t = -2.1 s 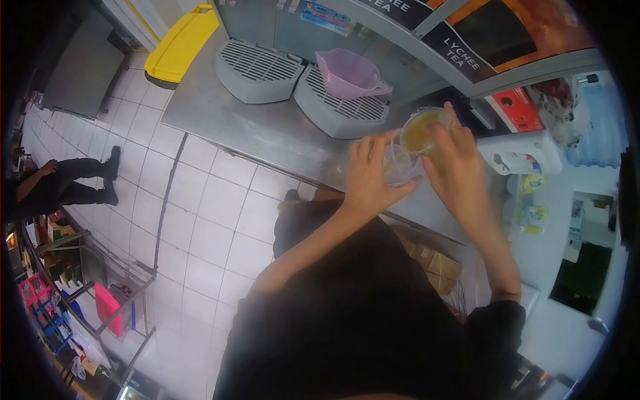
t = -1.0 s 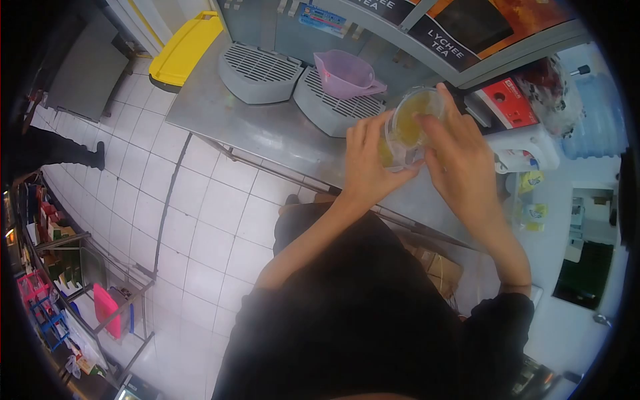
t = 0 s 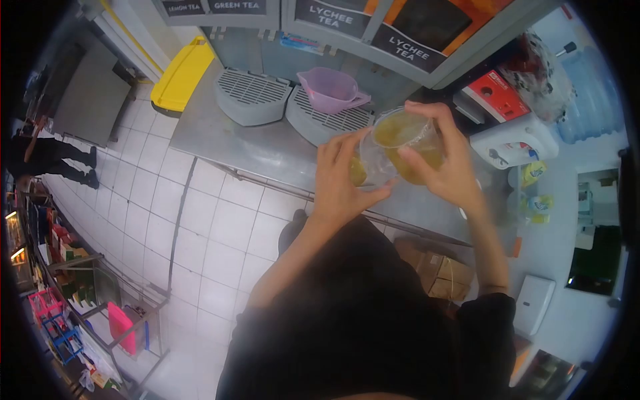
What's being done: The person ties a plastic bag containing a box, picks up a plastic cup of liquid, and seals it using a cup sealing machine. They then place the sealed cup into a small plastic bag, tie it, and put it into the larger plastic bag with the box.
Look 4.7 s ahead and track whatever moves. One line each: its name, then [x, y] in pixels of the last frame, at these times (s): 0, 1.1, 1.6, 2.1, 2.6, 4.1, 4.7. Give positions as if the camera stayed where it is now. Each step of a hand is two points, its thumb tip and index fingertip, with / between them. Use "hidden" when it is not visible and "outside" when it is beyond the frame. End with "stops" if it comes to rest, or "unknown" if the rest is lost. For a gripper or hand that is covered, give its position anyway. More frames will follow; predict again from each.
clear plastic cup with torn film lid: [408, 143] [391, 143] [359, 150] [360, 144] [382, 124] [444, 199] [450, 193]
clear plastic cup of tea: [367, 163] [315, 165] [310, 163] stops
left hand: [385, 178]/[369, 128] [333, 178]/[309, 145] [323, 167]/[307, 131] [330, 160]/[331, 133] [351, 145]/[362, 121] [450, 214]/[448, 178] [460, 211]/[441, 171]
right hand: [405, 148]/[412, 111] [387, 161]/[428, 113] [356, 166]/[386, 116] [354, 168]/[376, 103] [360, 150]/[403, 88] [498, 198]/[503, 195] [509, 168]/[511, 160]

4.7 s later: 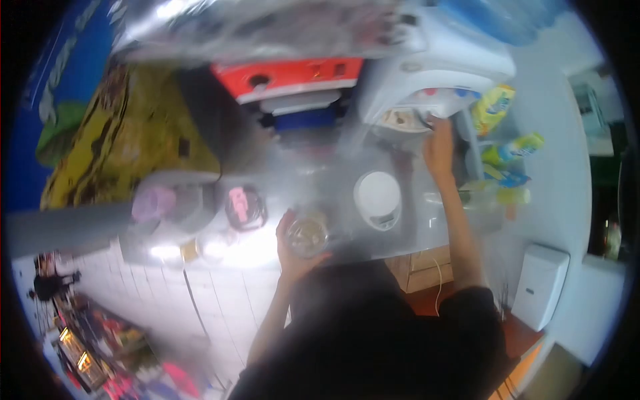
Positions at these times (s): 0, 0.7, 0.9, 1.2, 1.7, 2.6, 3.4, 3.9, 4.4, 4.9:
clear plastic cup with torn film lid: [306, 235] [305, 235] [308, 233] [305, 233] [310, 234] [308, 232] [314, 242] [323, 258] [323, 255] [315, 259]
black spoon: [423, 121] [312, 249] [301, 231] [299, 224] [321, 237] [404, 118] [404, 112] stops
left hand: [331, 251]/[285, 213] [322, 238]/[293, 211] [322, 236]/[294, 210] [321, 238]/[295, 212] [326, 238]/[300, 212] [319, 238]/[315, 231] [317, 238]/[318, 235] [329, 268]/[333, 262] [293, 272]/[297, 270] [285, 255]/[287, 253]
right hand: [431, 132]/[428, 118] [335, 223]/[313, 217] [304, 213]/[301, 202] [311, 205]/[303, 199] [321, 220]/[318, 209] [415, 120]/[414, 100] [324, 241]/[313, 213] [335, 253]/[335, 234] [339, 257]/[341, 232] [318, 275]/[309, 238]

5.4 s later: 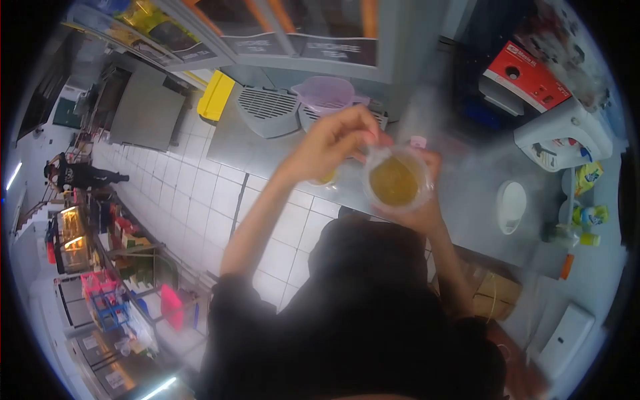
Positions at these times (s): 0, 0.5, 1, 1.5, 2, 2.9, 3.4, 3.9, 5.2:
clear plastic cup with torn film lid: [396, 180] [330, 150] [323, 152] [326, 147] [318, 151] [411, 160] [467, 168] [304, 160] [221, 116]
clear plastic cup of tea: [322, 175] [322, 175] [322, 175] [322, 175] [322, 175] [322, 175] [322, 175] hidden [209, 174]
left hand: [369, 135]/[375, 135] [301, 127]/[304, 125] [300, 139]/[303, 135] [301, 142]/[303, 138] [298, 147]/[300, 143] [306, 183]/[290, 130] [336, 201]/[284, 190] [332, 181]/[313, 157] [236, 192]/[223, 153]
right hand: [374, 204]/[408, 150] [332, 167]/[336, 122] [334, 162]/[323, 131] [348, 158]/[320, 135] [332, 151]/[306, 139] [380, 179]/[420, 138] [438, 185]/[478, 151] [297, 192]/[331, 114] [443, 128]/[469, 133]

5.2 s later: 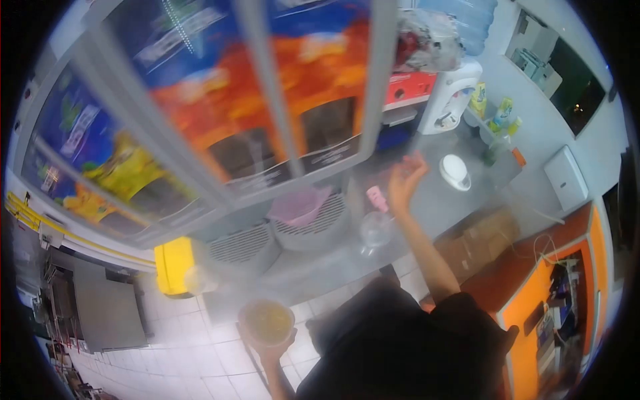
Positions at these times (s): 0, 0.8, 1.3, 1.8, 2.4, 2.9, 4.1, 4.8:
clear plastic cup of tea: [267, 324] [439, 112] [422, 111] [413, 130] [412, 148] [412, 148] hidden hidden
gray sliding cup tray of the sealer: hidden [420, 145] [412, 149] [412, 149] [416, 144] [413, 140] [391, 120] [411, 108]
metal sealer lever with black grip: hidden hidden outside hidden hidden hidden outside [455, 2]
left hand: [296, 324]/[256, 302] [448, 121]/[420, 102] [427, 114]/[405, 105] [422, 133]/[394, 124] [422, 165]/[421, 167] [416, 160]/[415, 164] [386, 117]/[396, 123] outside
right hand: [390, 166]/[407, 155] [449, 150]/[442, 151] [475, 121]/[468, 116] [450, 18]/[448, 0] [439, 56]/[462, 43] [443, 72]/[460, 73] outside outside

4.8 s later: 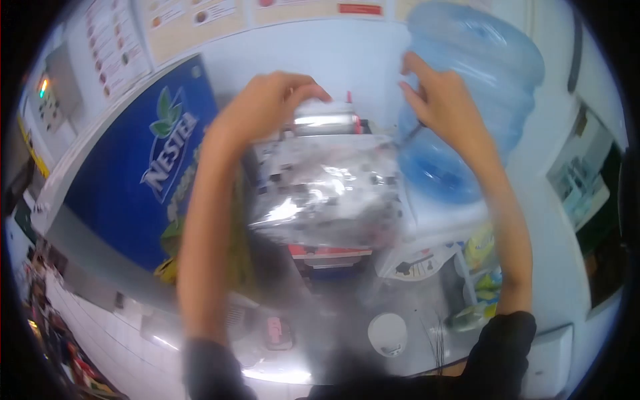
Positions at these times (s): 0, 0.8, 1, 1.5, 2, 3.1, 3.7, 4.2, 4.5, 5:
gray sliding cup tray of the sealer: [332, 262] [332, 262] [332, 262] [332, 262] [332, 262] [332, 262] [332, 260] [330, 278] [332, 292] [330, 302]
metal sealer lever with black grip: [420, 115] [443, 182] [447, 200] [455, 244] [423, 267] [416, 81] stops
roll of clear sealing film: [325, 120] [316, 115] [314, 114] [310, 111] [309, 109] [322, 121] [322, 121] hidden hidden hidden
left hand: [308, 96]/[318, 100] [325, 110]/[327, 96] [324, 110]/[325, 97] [324, 111]/[331, 100] [315, 110]/[321, 98] [243, 131]/[271, 124] [328, 262]/[330, 258] [331, 294]/[332, 292] [334, 317]/[333, 314] [327, 321]/[333, 314]
right hand: [408, 85]/[405, 66] [407, 87]/[413, 71] [423, 81]/[423, 72] [454, 231]/[468, 228] [435, 291]/[439, 286] [411, 126]/[422, 83] [347, 236]/[327, 148] [340, 246]/[319, 219] [331, 254]/[325, 228] [343, 274]/[339, 260]

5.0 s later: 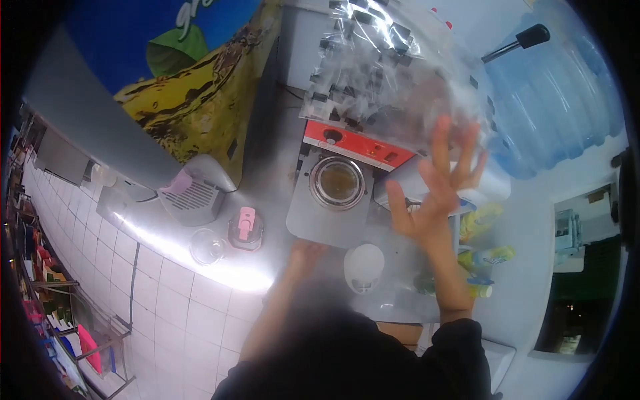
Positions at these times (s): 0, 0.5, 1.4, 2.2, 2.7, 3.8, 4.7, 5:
clear plastic cup of tea: [338, 181] [342, 198] [354, 250] hidden hidden hidden hidden hidden
right hand: [389, 174]/[408, 151] [352, 210]/[384, 181] [331, 226]/[391, 180] [111, 340]/[75, 292] unknown

